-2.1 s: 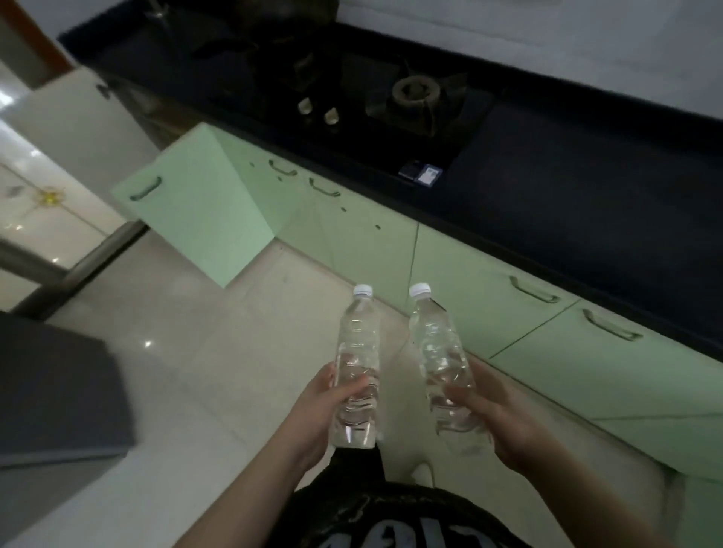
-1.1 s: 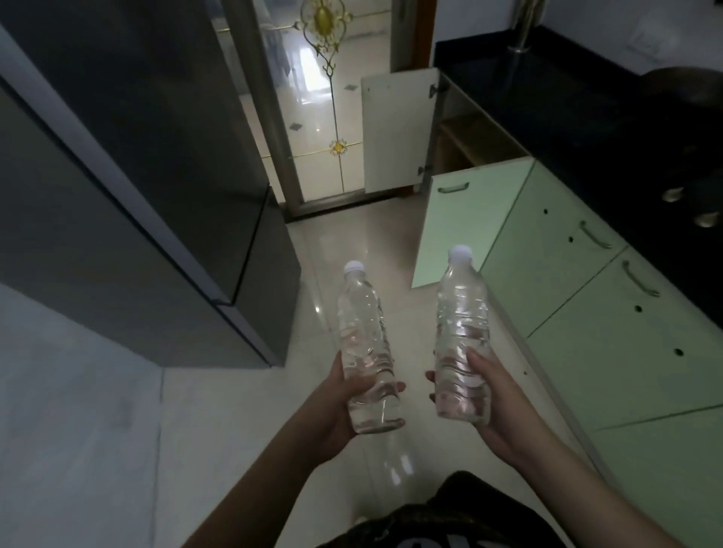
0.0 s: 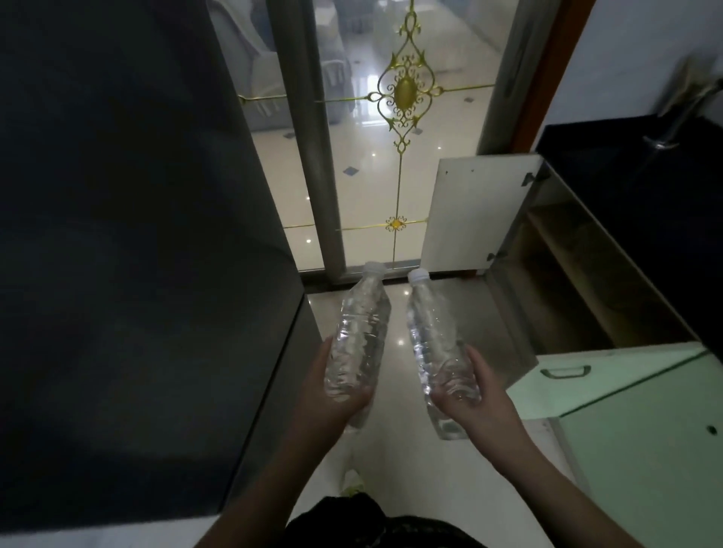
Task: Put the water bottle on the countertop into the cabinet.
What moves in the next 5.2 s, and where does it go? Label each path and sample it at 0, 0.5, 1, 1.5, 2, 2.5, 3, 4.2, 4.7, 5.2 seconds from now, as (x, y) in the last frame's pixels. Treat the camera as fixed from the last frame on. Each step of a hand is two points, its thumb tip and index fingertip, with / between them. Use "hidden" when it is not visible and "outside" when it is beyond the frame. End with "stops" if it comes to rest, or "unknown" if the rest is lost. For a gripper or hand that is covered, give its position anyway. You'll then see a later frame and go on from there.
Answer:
clear plastic water bottle with white cap: (358, 342) (412, 226) (463, 168) (472, 149) (521, 172) (548, 209) (562, 233) (589, 241) stops
clear plastic water bottle with white cap: (438, 353) (479, 246) (510, 193) (501, 181) (542, 211) (561, 245) (577, 257) (596, 256) (593, 255) (601, 258)
left hand: (374, 391)/(352, 338) (414, 267)/(404, 230) (458, 198)/(456, 177) (460, 172)/(473, 155) (504, 189)/(517, 185) (534, 223)/(546, 218) (551, 242)/(565, 239) (572, 259)/(584, 237) (578, 259)/(591, 239) (574, 261)/(594, 239)
right hand: (431, 392)/(459, 339) (464, 271)/(495, 240) (495, 208)/(512, 195) (487, 192)/(510, 180) (523, 214)/(543, 220) (545, 244)/(564, 258) (568, 255)/(585, 268) (580, 263)/(603, 256) (569, 265)/(598, 253) (579, 265)/(608, 262)

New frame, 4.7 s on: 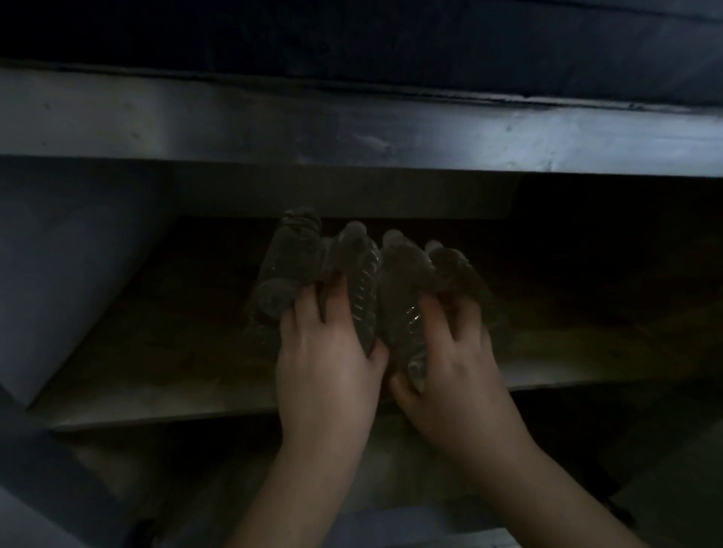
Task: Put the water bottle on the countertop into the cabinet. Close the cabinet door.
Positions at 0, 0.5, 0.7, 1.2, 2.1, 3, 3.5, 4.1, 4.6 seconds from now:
clear plastic water bottle with white cap: (351, 282) (356, 280) (355, 274) (349, 258) (358, 264) hidden hidden hidden hidden
clear plastic water bottle with white cap: (407, 297) (405, 287) (403, 280) (404, 272) (409, 270) hidden hidden hidden hidden
pale green right-hinged cabinet door: (680, 475) (680, 475) (680, 475) (680, 475) (680, 475) (680, 475) (680, 475) (680, 475) outside
left hand: (381, 343)/(335, 278) (386, 356)/(341, 271) (380, 356)/(335, 275) (361, 333)/(338, 269) (363, 348)/(351, 286) unknown
right hand: (390, 377)/(415, 282) (395, 349)/(428, 279) (390, 336)/(429, 270) (432, 310)/(433, 262) (452, 311)/(456, 283) outside unknown

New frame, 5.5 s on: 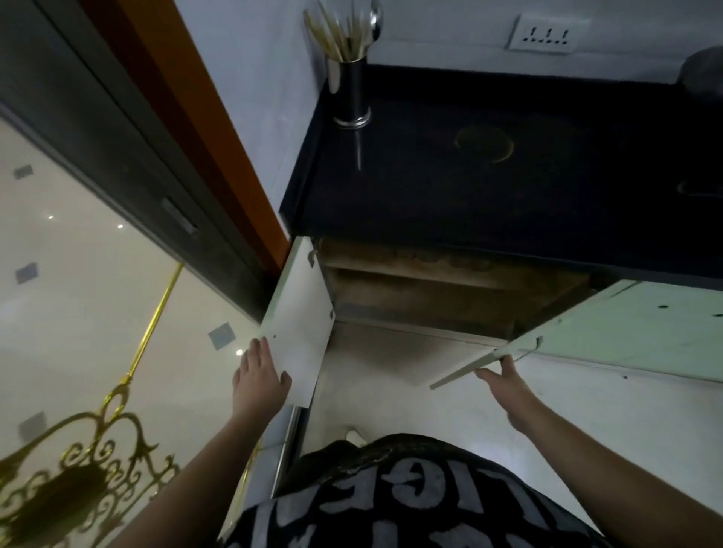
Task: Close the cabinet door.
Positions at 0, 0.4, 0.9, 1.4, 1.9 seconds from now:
pale green right-hinged cabinet door: (525, 337) (517, 332) (522, 305) (526, 278) (529, 275)
pale green left-hinged cabinet door with white inside: (297, 322) (306, 321) (349, 299) (388, 270) (395, 261)
left hand: (286, 371)/(259, 339) (293, 354)/(280, 352) (361, 324)/(364, 325) (398, 286)/(395, 285) (404, 271)/(405, 268)
right hand: (472, 365)/(496, 345) (492, 360)/(498, 345) unknown

